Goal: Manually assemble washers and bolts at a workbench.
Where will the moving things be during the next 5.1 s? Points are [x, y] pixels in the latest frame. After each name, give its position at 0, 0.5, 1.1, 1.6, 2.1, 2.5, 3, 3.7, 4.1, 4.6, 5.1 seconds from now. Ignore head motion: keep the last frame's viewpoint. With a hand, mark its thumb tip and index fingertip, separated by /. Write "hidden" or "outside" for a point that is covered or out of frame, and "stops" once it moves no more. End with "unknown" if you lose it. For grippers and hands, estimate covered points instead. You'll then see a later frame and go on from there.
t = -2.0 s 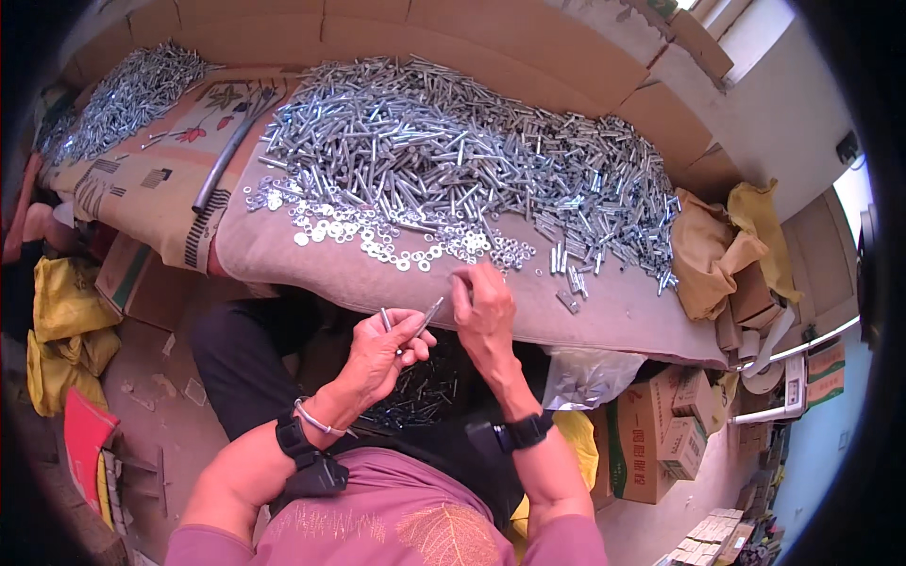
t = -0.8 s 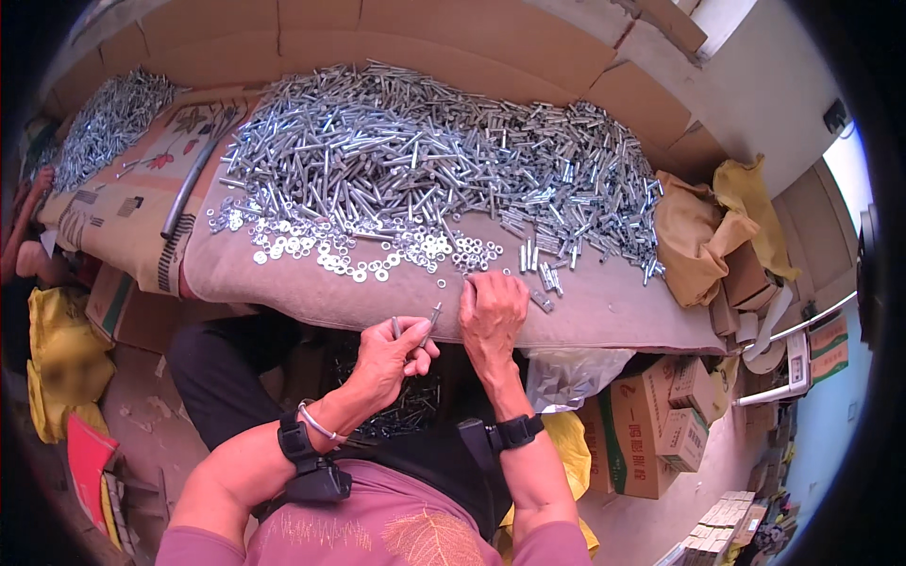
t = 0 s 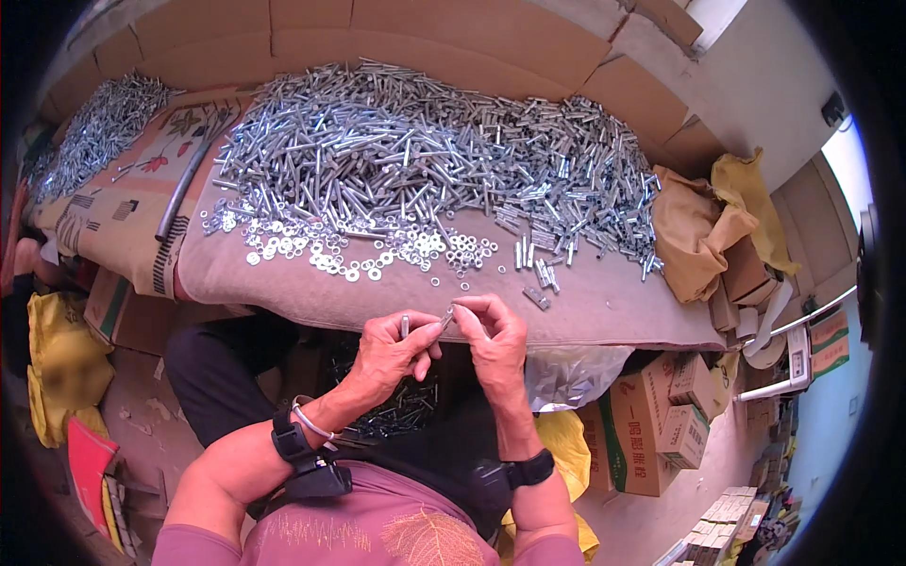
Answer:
steel bolt with sleeve: [443, 321] [439, 304] [447, 320] [437, 344] [401, 339] [373, 335] hidden hidden hidden hidden hidden
steel bolt: [404, 323] [400, 316] [408, 326] [400, 346] [381, 355] [337, 355] [389, 371] [426, 353] [427, 354] [431, 355] [371, 338]
short metal sleeve: [538, 296] [538, 296] [538, 296] [538, 296] [538, 296] [538, 296] [538, 296] [526, 295] [519, 295] [442, 347] [370, 336]
right hand: [458, 315]/[458, 305] [481, 272]/[487, 264] [463, 313]/[465, 306] [455, 330]/[454, 322] [418, 312]/[401, 297] [388, 331]/[368, 316] [398, 364]/[401, 355] [534, 299]/[535, 293] [520, 295]/[524, 286] [444, 355]/[448, 331] [398, 296]/[397, 276]

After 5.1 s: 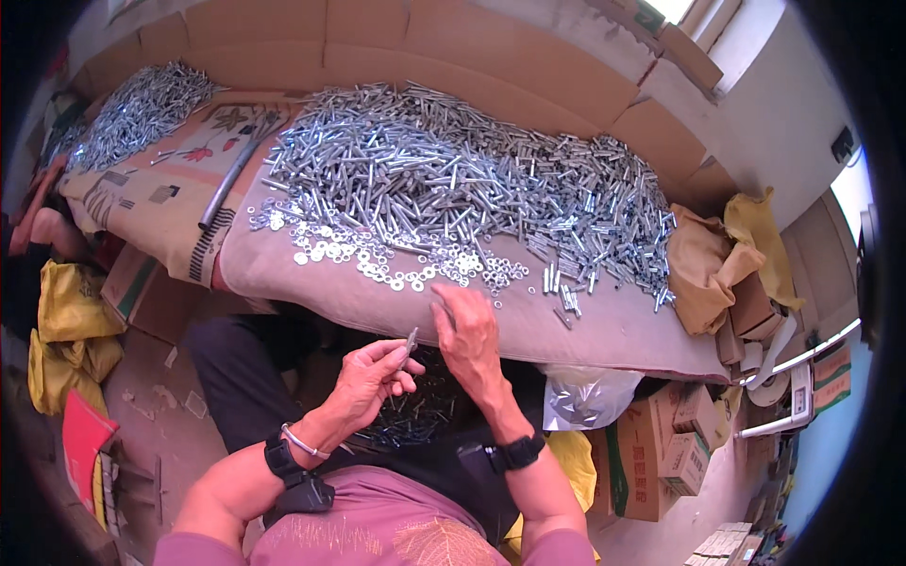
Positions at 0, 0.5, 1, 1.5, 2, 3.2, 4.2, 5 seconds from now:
steel bolt: [408, 345] [409, 336] [433, 339] [423, 329] [443, 331] [452, 337] [428, 312] [432, 350]
short metal sleeve: [409, 342] [409, 336] [434, 339] [422, 328] [443, 334] [451, 338] [425, 314] [431, 352]
left hand: [400, 349]/[412, 347] [401, 334]/[414, 337] [426, 336]/[436, 339] [412, 328]/[422, 333] [436, 334]/[444, 339] [442, 340]/[449, 343] [415, 321]/[423, 325] [424, 358]/[428, 356]
right hand: [437, 308]/[438, 289] [439, 304]/[439, 283] [486, 320]/[489, 305] [458, 273]/[456, 269] [473, 305]/[474, 303] [468, 333]/[470, 325] [442, 297]/[445, 293] [447, 340]/[444, 338]

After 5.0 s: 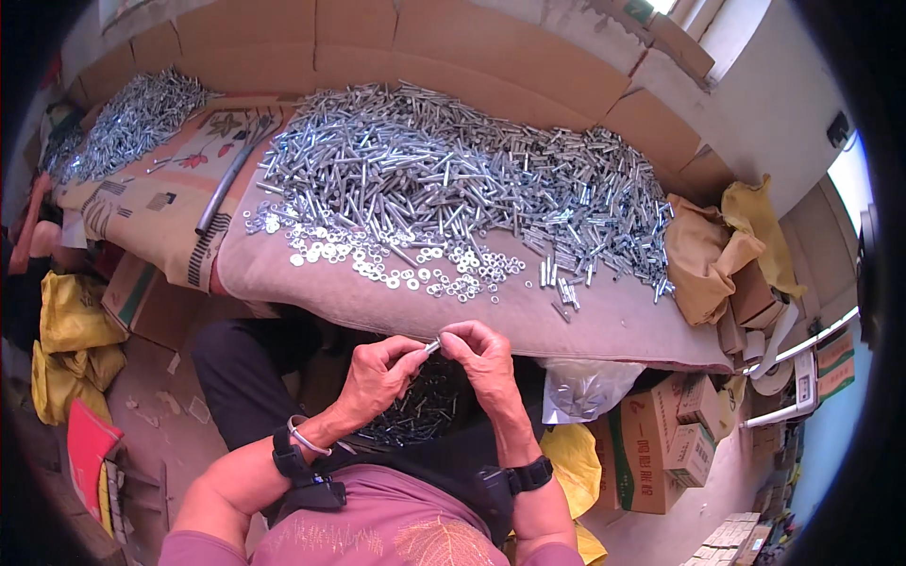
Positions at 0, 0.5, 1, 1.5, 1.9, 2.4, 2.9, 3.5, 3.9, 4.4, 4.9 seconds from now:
bunch of steel bolts: hidden hidden hidden hidden hidden hidden [417, 282] [499, 379] [498, 317] [499, 317] [474, 321]
left hand: [422, 355]/[426, 353] [412, 344]/[415, 343] [407, 346]/[416, 354] [414, 357]/[418, 357] [411, 347]/[413, 341] [395, 264]/[402, 257] [432, 291]/[430, 285] [478, 384]/[483, 378] [433, 246]/[445, 238] [440, 245]/[446, 239] [451, 285]/[468, 270]
right hand: [445, 337]/[442, 335] [429, 313]/[422, 323] [437, 337]/[429, 329] [432, 338]/[431, 346] [430, 342]/[412, 333] [428, 385]/[417, 377] [456, 386]/[447, 370] [510, 370]/[485, 361] [495, 311]/[474, 306] [496, 313]/[473, 309] [477, 311]/[452, 304]

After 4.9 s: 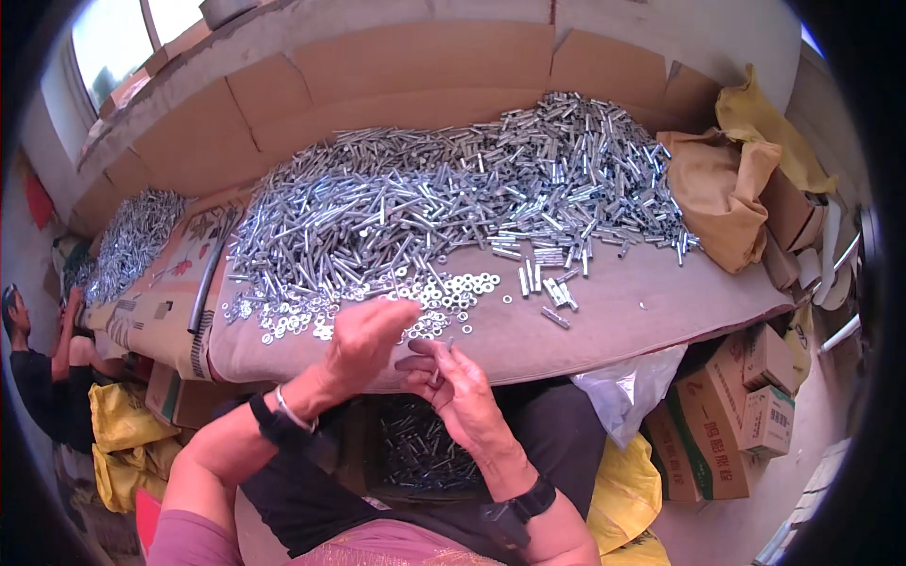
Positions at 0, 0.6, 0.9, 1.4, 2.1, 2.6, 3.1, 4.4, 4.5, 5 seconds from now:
bunch of steel bolts: [443, 359] [460, 355] [458, 356] [449, 360] [500, 349] [526, 343] [512, 346] [508, 358] [508, 356] [499, 358]
left hand: [406, 328]/[415, 308] [393, 301]/[383, 298] [396, 294]/[386, 289] [430, 377]/[429, 372] [438, 345]/[421, 314] [470, 383]/[460, 319] [345, 348]/[324, 298] [412, 290]/[428, 273] [415, 288]/[431, 272] [431, 276]/[431, 265]
right hand: [442, 348]/[416, 346] [461, 348]/[441, 345] [455, 349]/[436, 347] [443, 359]/[434, 358] [511, 339]/[491, 338] [533, 336]/[515, 331] [519, 336]/[502, 335] [513, 347]/[493, 346] [512, 347]/[493, 346] [500, 351]/[482, 350]

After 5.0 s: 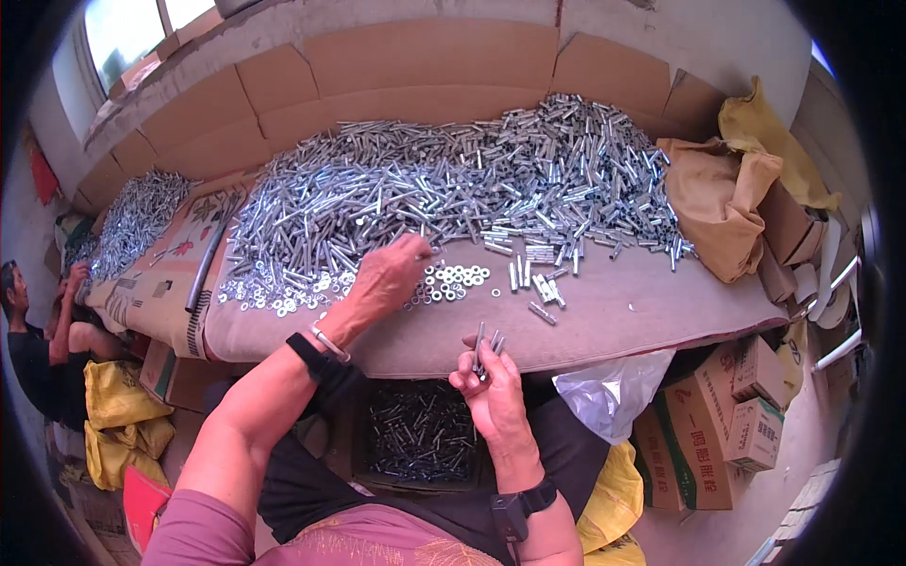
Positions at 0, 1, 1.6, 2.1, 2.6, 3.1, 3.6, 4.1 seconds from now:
bunch of steel bolts: [486, 350] [446, 367] [432, 374] [425, 391] [433, 384] [433, 391] [370, 400] [348, 419]
steel bolt: [423, 236] [374, 225] [379, 282] [397, 294] [394, 362] [421, 404] hidden hidden
left hand: [424, 266]/[425, 255] [364, 231]/[381, 217] [365, 297]/[377, 292] [379, 306]/[389, 298] [374, 361]/[381, 355] [402, 388]/[409, 381] [330, 236]/[339, 231] [342, 312]/[335, 292]
right hand: [487, 342]/[469, 340] [445, 358]/[432, 352] [431, 365]/[419, 362] [422, 383]/[411, 381] [434, 373]/[415, 373] [431, 384]/[416, 378] [365, 420]/[358, 388] [333, 423]/[336, 417]

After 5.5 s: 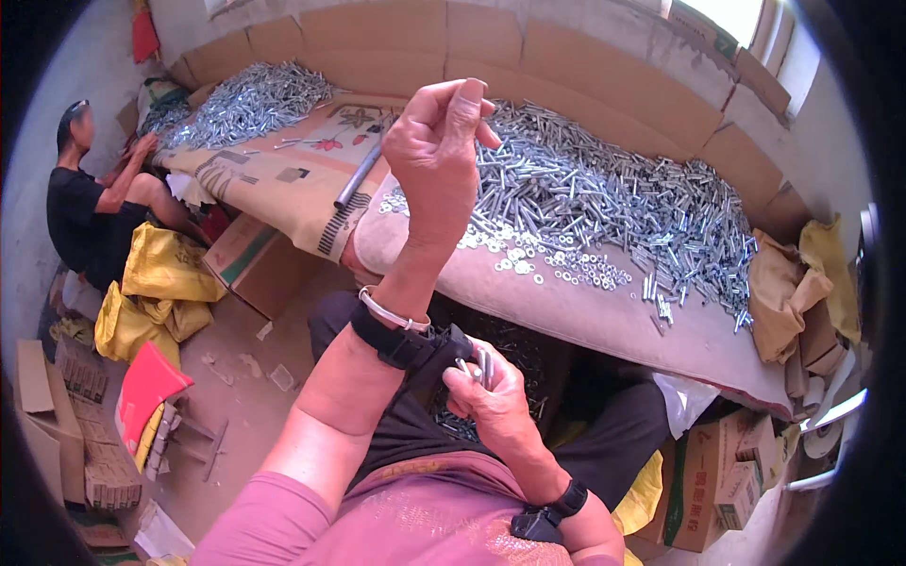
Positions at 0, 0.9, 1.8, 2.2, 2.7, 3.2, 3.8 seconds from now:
bunch of steel bolts: [477, 369] [482, 371] [464, 370] [492, 380] [464, 373] [541, 355] [636, 327]
left hand: [478, 86]/[483, 93] [504, 129]/[514, 141] [533, 265]/[528, 262] [547, 172]/[552, 183] [558, 239]/[553, 236] [510, 137]/[522, 140] [606, 255]/[604, 249]
right hand: [448, 370]/[449, 340] [454, 375]/[453, 349] [433, 370]/[437, 357] [454, 380]/[461, 357] [435, 374]/[441, 360] [512, 350]/[504, 341] [637, 312]/[616, 304]

